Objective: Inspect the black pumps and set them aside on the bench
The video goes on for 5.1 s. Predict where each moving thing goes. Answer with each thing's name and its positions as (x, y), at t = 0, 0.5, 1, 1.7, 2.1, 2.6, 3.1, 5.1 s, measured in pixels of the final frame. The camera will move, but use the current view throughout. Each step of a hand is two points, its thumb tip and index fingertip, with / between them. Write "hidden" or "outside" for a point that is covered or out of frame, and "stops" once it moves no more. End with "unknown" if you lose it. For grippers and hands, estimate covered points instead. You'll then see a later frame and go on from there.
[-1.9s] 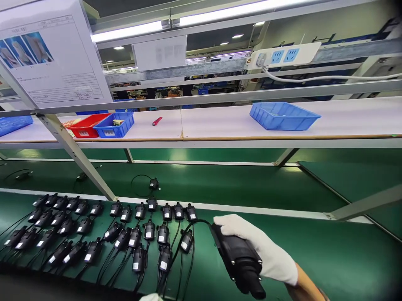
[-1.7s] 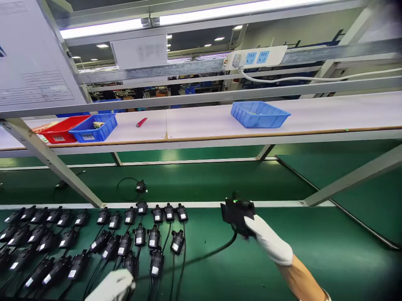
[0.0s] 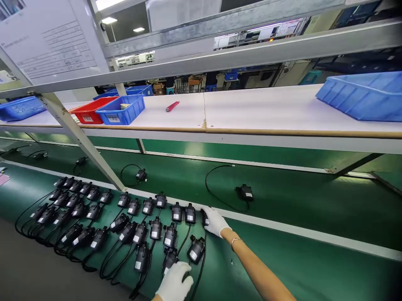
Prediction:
black pump with cable: (205, 218) (223, 293) hidden hidden hidden hidden hidden (324, 158)
left hand: (190, 280)/(193, 270) (210, 245)/(237, 256) (170, 279)/(225, 278) outside/(170, 262) outside/(187, 296) unknown
right hand: (203, 219)/(202, 209) (225, 278)/(220, 235) outside/(218, 282) outside/(187, 290) outside outside outside/(206, 299) (265, 187)/(271, 190)

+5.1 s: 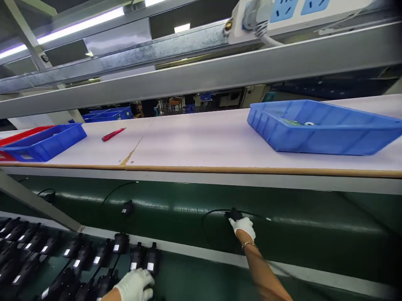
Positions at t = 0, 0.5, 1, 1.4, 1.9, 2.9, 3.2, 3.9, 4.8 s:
right hand: (233, 217)/(239, 219) (156, 298)/(162, 275) outside outside outside unknown

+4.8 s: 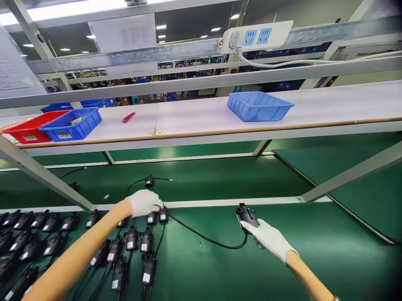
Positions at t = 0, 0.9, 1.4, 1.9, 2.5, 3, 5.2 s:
black pump with cable: (247, 218) (216, 179) (47, 189) stops
black pump with cable: (149, 269) (149, 269) (149, 269) (145, 276) (129, 296) outside outside
left hand: (158, 208)/(161, 212) (163, 231)/(165, 232) outside unknown
right hand: (241, 219)/(246, 228) (202, 184)/(205, 181) (153, 231)/(154, 218) (148, 293)/(146, 262) outside/(139, 257) outside/(147, 257) (185, 296)/(177, 261)

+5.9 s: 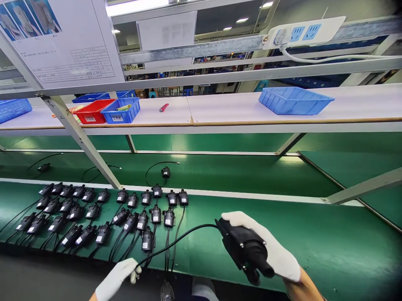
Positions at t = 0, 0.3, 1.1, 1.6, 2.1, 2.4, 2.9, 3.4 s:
black pump with cable: (245, 248) (254, 227) (265, 165) (228, 159) (197, 164) stops
black pump with cable: (183, 197) (183, 197) (183, 197) (183, 197) (186, 198) (196, 204) (204, 219) (199, 207)
left hand: (138, 261)/(135, 279) (130, 254)/(130, 257) (217, 161)/(217, 161) (206, 230)/(205, 232) (179, 250)/(181, 252) (170, 209)/(176, 212) (189, 198)/(216, 214) (181, 190)/(206, 197)
right hand: (241, 253)/(227, 223) (261, 228)/(237, 228) (254, 175)/(262, 180) (218, 172)/(221, 169) (182, 197)/(182, 191) (193, 210)/(192, 191) (214, 221)/(214, 202) (220, 235)/(215, 244)

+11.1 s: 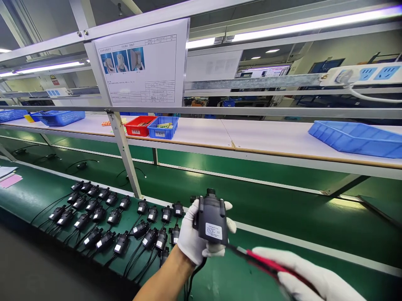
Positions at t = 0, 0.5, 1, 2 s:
black pump with cable: (212, 220) (208, 221) (184, 213) (207, 225)
red utility knife: hidden (240, 212) (218, 133) (217, 131)
left hand: (198, 197)/(231, 207) (193, 199)/(223, 206) (170, 197)/(194, 200) unknown

